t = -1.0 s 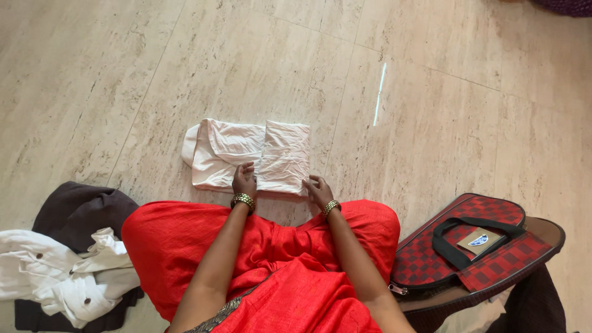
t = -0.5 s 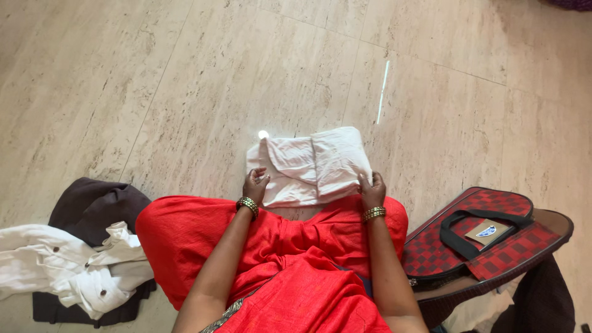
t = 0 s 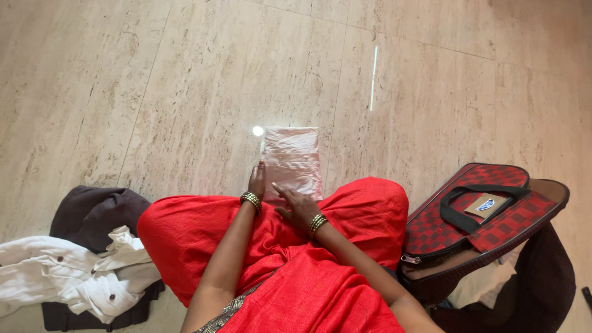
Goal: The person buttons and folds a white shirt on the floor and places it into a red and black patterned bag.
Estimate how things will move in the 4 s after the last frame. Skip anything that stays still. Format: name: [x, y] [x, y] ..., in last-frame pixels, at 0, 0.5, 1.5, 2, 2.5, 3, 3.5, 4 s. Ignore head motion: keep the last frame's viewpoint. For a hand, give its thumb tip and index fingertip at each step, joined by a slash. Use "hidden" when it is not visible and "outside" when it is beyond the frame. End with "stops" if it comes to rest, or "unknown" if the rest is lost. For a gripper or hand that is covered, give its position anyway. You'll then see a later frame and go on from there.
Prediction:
white collared shirt: [291, 164] [291, 161] [293, 158] [292, 150] [290, 167] [286, 172] [274, 180] [392, 235]
left hand: [265, 162]/[267, 161] [280, 171]/[265, 152] [292, 151]/[288, 130] [293, 141]/[287, 120] [291, 170]/[281, 147] [290, 180]/[269, 164] [254, 176]/[260, 164] [377, 214]/[385, 203]
right hand: [278, 207]/[278, 182] [312, 191]/[319, 171] [290, 148]/[301, 128] [289, 133]/[302, 113] [295, 163]/[308, 140] [297, 179]/[306, 162] [281, 222]/[282, 193] [435, 269]/[447, 246]

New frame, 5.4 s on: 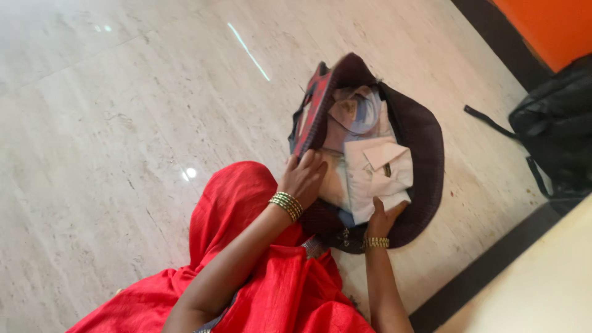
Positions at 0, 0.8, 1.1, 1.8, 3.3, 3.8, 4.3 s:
white collared shirt: [377, 176] [343, 224] stops
red and black checkered bag: [363, 153] [283, 231] stops
white garment with dark buttons: outside outside outside outside [188, 257] [249, 186] [185, 292]
left hand: [318, 180]/[321, 171] [241, 251]/[229, 225] outside outside [92, 303]/[85, 290] [75, 327]/[57, 309] outside/[169, 289]
right hand: [375, 199]/[405, 197] [369, 163]/[390, 149] [221, 191]/[228, 164] [176, 255]/[169, 249] [218, 198]/[204, 192] [260, 188]/[244, 158] [202, 257]/[192, 222]

